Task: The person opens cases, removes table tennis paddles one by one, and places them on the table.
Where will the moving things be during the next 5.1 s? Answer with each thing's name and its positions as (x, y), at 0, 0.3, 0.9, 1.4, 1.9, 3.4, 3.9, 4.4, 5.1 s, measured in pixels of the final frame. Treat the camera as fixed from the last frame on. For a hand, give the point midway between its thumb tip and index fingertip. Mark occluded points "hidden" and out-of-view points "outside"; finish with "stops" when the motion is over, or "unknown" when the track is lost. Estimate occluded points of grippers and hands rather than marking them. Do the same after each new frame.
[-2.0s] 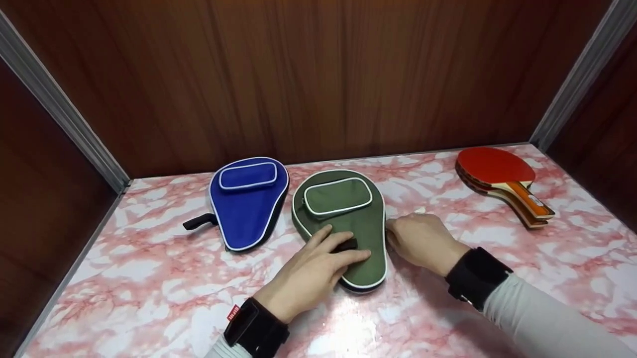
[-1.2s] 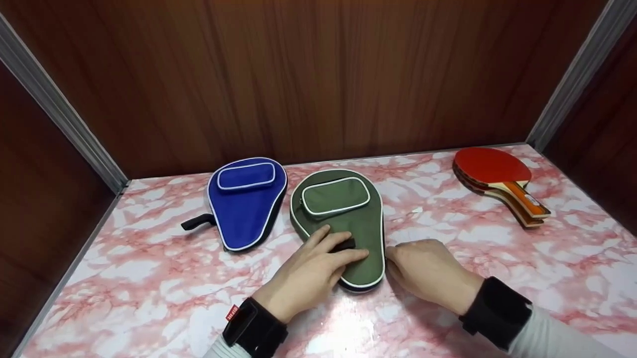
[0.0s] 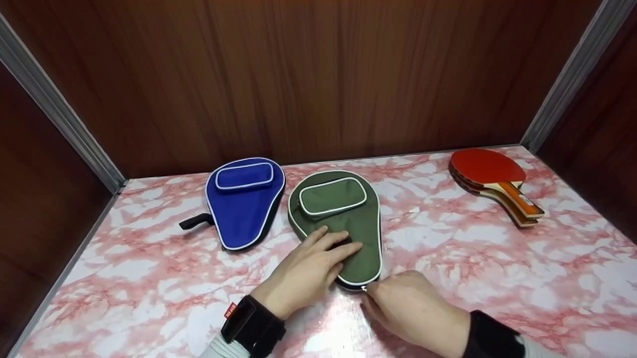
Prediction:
green paddle case: (338, 224) (338, 224) (339, 224) (340, 224) (346, 224) (343, 222) (342, 219) (337, 219) (325, 222)
left hand: (357, 250) (356, 249) (354, 250) (353, 248) (369, 248) (357, 220) (358, 229) (340, 226) (305, 236)
right hand: (378, 297) (363, 296) (344, 291) (366, 292) (392, 228) (386, 240) stops

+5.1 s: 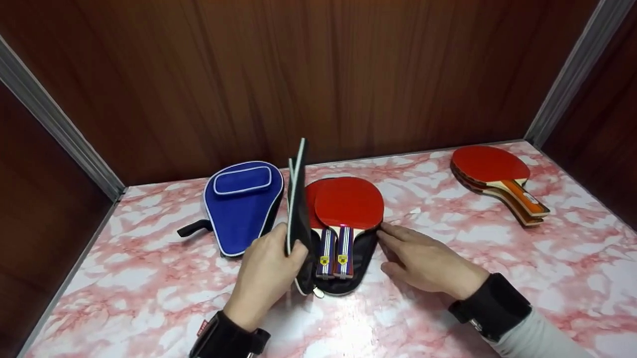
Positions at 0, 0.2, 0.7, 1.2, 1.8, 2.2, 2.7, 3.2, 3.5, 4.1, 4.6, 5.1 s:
red paddle with purple striped handle: (348, 216) (348, 216) (348, 216) (348, 216) (345, 219) (344, 218) (341, 217) (345, 215) (349, 209) (384, 189) (418, 183) (423, 186)
left hand: (303, 242) (293, 247) (288, 250) (291, 252) stops
right hand: (385, 245) (384, 245) (382, 239) (349, 253) (346, 256) (350, 254) (356, 252) (372, 241) (379, 231) (417, 214) (442, 207) (446, 208)

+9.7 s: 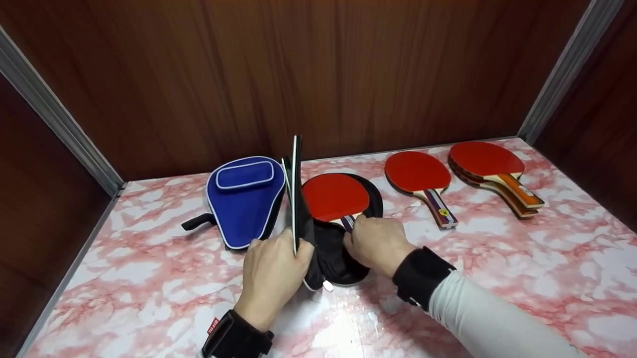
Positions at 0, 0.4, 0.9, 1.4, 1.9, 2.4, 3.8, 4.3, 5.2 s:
green paddle case: (324, 224) (325, 224) (327, 224) (329, 224) (328, 224) (329, 223) (329, 223) (334, 222) (345, 219)
red paddle with purple striped handle: (338, 206) (344, 203) (354, 204) (387, 183) (420, 171) (426, 173) stops
left hand: (302, 245) (303, 245) (304, 245) (305, 244) (305, 243) (305, 244) (305, 244) (314, 240) (354, 239)
right hand: (362, 231) (371, 222) (388, 225) (419, 210) (442, 197) (447, 195) (446, 203) (448, 194) (432, 196)

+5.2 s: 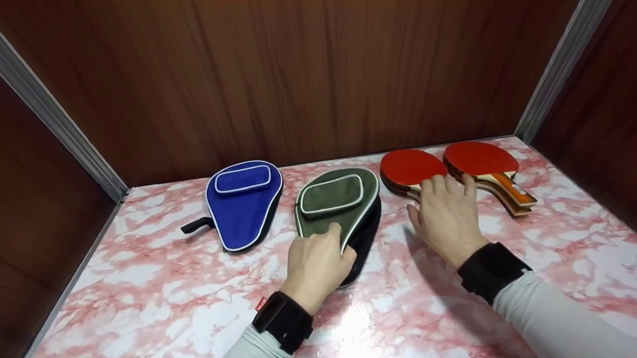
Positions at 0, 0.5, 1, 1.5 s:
left hand: (346, 240) (355, 250) (355, 274) (354, 252)
right hand: (424, 196) (390, 212) (374, 233) (367, 222)

